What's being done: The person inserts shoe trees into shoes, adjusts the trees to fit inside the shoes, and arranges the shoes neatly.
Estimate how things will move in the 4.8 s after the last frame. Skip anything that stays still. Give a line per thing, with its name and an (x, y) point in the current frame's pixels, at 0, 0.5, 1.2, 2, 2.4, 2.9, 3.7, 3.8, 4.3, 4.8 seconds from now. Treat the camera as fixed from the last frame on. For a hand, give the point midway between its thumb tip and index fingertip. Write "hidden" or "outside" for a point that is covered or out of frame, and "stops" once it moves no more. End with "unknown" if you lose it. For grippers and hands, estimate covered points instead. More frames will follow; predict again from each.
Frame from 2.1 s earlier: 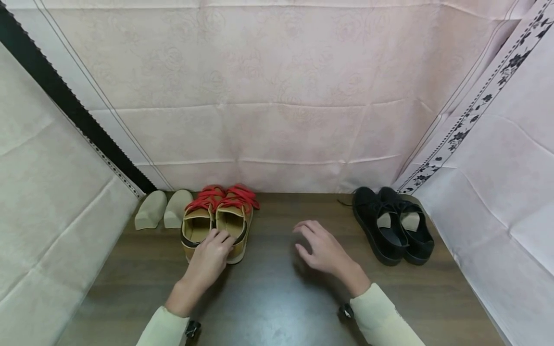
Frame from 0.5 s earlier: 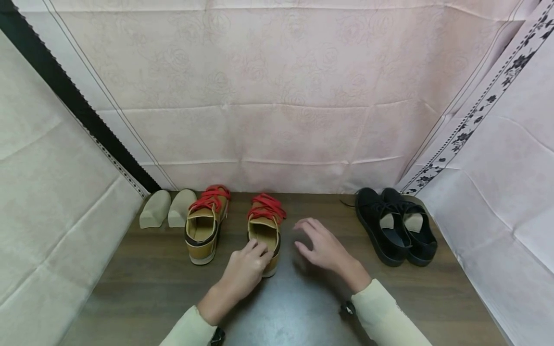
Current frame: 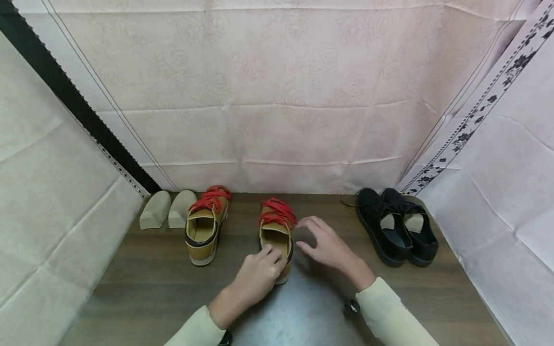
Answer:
tan shoe with red laces: (276, 236) (287, 240) (297, 245) stops
left hand: (280, 261) (291, 268) (305, 276) (308, 276) (306, 279) (297, 265) (260, 240) (256, 238) (233, 224) (213, 213)
right hand: (294, 236) (297, 237) (309, 243) stops

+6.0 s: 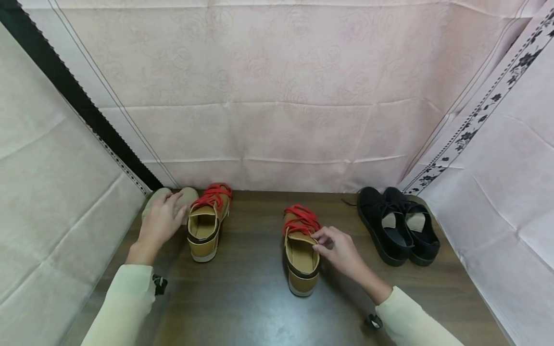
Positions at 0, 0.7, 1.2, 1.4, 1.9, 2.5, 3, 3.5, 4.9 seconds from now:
left hand: (182, 199) (182, 207) (178, 209) (177, 210) (177, 209) (178, 211) (179, 210) (179, 210) (174, 207)

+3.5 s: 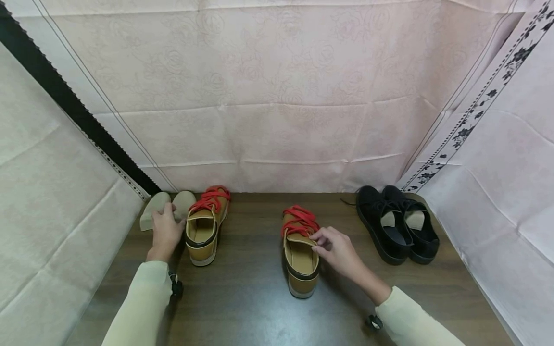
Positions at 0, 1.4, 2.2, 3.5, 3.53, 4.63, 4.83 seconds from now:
beige foam shoe tree: (181, 206) (180, 203) (179, 201) (194, 195) (194, 195) (239, 210) (245, 213)
left hand: (177, 215) (172, 211) (168, 208) (181, 199) (181, 199) (224, 211) (231, 214)

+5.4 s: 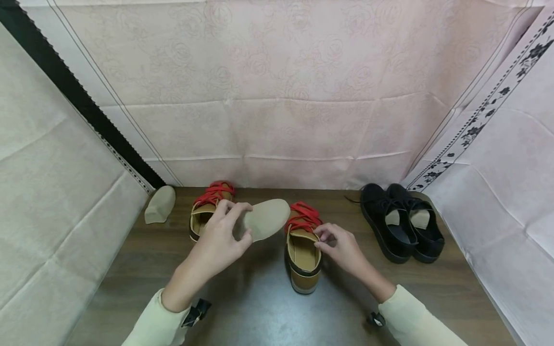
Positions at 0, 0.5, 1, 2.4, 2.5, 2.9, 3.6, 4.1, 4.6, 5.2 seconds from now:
beige foam shoe tree: (264, 220) (271, 235) (275, 243) (296, 250) (297, 250) (303, 250) (306, 251) stops
left hand: (249, 220) (257, 232) (261, 241) (293, 242) (294, 241) (299, 241) (304, 245) stops

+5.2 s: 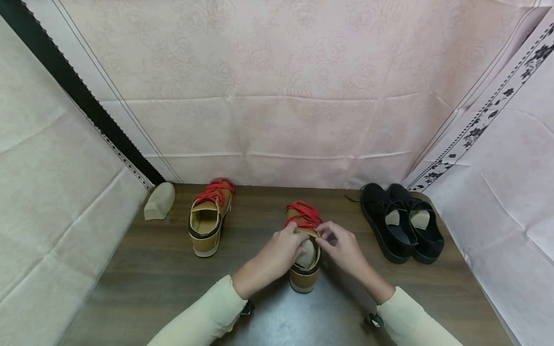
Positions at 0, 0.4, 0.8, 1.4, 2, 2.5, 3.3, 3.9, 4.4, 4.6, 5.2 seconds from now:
left hand: (307, 245) (308, 244) (306, 247) (303, 239) (304, 240) (302, 239) (302, 236) (305, 235) (304, 235) (302, 233) (289, 225)
right hand: (314, 236) (314, 235) (314, 236) (314, 236) (314, 237) (314, 237) (313, 237) (314, 237) (314, 237) (314, 238) (309, 254)

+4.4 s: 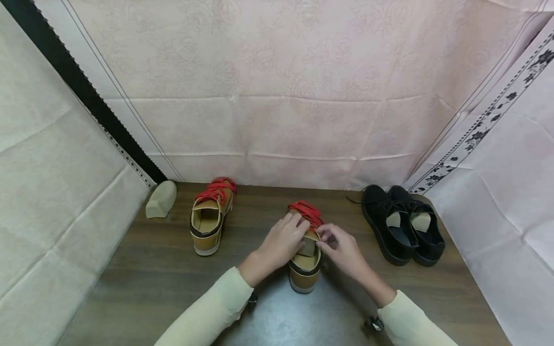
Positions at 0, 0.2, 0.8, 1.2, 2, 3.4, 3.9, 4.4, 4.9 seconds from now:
tan shoe with red laces: (305, 244) (304, 244) (303, 244) (303, 244) (306, 242) (333, 231) (341, 227) (349, 223) (353, 221)
beige foam shoe tree: (306, 246) (306, 245) (303, 245) (303, 245) (306, 243) (333, 232) (342, 227) (349, 223) (354, 220)
left hand: (304, 236) (303, 233) (290, 225) (280, 228) (273, 236) (285, 241) (289, 241) unknown
right hand: (314, 238) (315, 239) (310, 254) (300, 272) (302, 271) (330, 256) (339, 250) (347, 245) (354, 242)

